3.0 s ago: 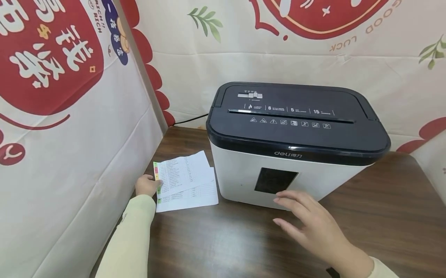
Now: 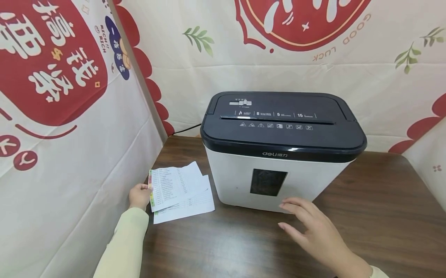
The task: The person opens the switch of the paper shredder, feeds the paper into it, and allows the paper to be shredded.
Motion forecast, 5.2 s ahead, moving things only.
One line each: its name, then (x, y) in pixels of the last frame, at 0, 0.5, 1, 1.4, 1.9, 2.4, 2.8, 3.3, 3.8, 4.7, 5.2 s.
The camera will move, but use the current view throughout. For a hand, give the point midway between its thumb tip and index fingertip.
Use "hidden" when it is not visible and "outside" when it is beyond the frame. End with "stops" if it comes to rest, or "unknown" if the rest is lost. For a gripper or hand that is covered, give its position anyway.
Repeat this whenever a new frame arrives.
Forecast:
printed sheet with green, red and yellow edge: (178, 185) (173, 180) (165, 174) (162, 166) (155, 152) (139, 134) (135, 121) (152, 108) (185, 104) (242, 104) (257, 102)
left hand: (157, 189) (152, 187) (144, 184) (140, 178) (132, 166) (111, 154) (104, 146) (117, 131) (145, 122) (185, 109) (197, 102)
right hand: (287, 216) (289, 214) (289, 210) (289, 206) (290, 203) (294, 198) (297, 191) (304, 174) (315, 140) (319, 107) (319, 105)

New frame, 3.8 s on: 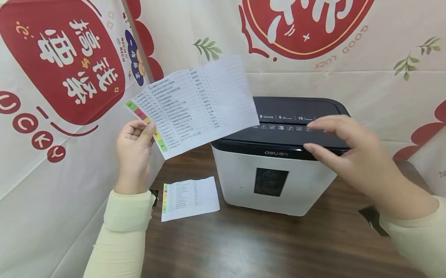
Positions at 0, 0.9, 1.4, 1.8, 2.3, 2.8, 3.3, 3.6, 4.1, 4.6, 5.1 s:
printed sheet with green, red and yellow edge: (195, 107) (246, 107) (259, 104) (265, 100) (268, 94) (271, 95) (275, 95) (278, 95) (282, 95) stops
left hand: (159, 122) (195, 110) (206, 105) (213, 100) (219, 94) (223, 98) (228, 97) (232, 96) (235, 96) stops
right hand: (312, 139) (316, 109) (316, 108) (319, 100) (321, 94) (322, 93) (326, 93) (328, 93) (332, 93) (333, 95) (334, 97)

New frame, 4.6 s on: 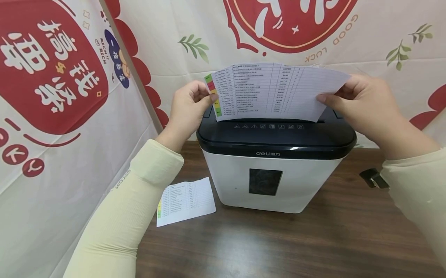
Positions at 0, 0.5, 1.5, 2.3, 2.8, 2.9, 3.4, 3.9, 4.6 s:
printed sheet with green, red and yellow edge: (272, 93) (272, 95) (270, 98) (269, 103) (269, 104) (269, 104) (269, 104) stops
left hand: (222, 97) (223, 99) (223, 105) (224, 111) (224, 112) stops
right hand: (324, 90) (325, 92) (320, 100) (318, 105) (316, 106) (316, 106) (314, 109) stops

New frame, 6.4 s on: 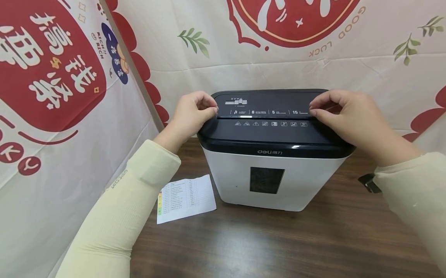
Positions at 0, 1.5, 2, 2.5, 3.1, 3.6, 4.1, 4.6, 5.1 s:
left hand: (224, 109) (194, 114) (184, 124) (171, 141) (167, 158) (168, 170) (166, 182) (164, 190) (162, 192)
right hand: (319, 110) (323, 116) (322, 125) (320, 134) (310, 150) (302, 163) (294, 178) (281, 190) (259, 199)

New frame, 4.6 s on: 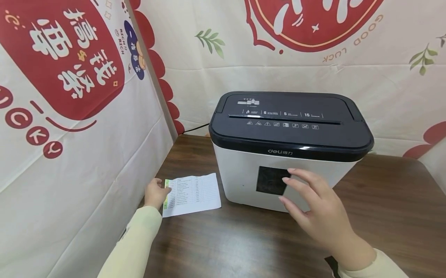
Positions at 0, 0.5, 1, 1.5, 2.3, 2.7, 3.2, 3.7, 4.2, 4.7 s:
right hand: (289, 189) (267, 197) (255, 203) (252, 207) (254, 209) (256, 209) (256, 209) stops

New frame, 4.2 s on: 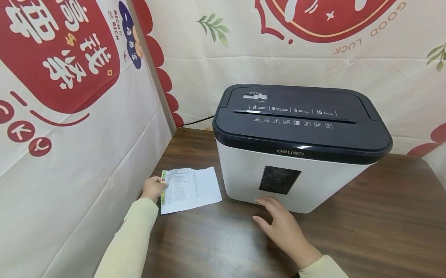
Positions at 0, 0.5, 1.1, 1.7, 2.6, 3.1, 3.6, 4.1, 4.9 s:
printed sheet with green and yellow edge: (190, 189) (187, 188) (180, 183) (178, 175) (183, 173) (202, 178) (226, 182) (241, 185) (256, 177)
left hand: (173, 184) (168, 184) (159, 180) (156, 173) (153, 169) (170, 170) (193, 172) (207, 171) (218, 164)
right hand: (262, 209) (261, 211) (262, 212) (263, 207) (273, 190) (272, 184) (277, 183) (289, 186) (317, 187)

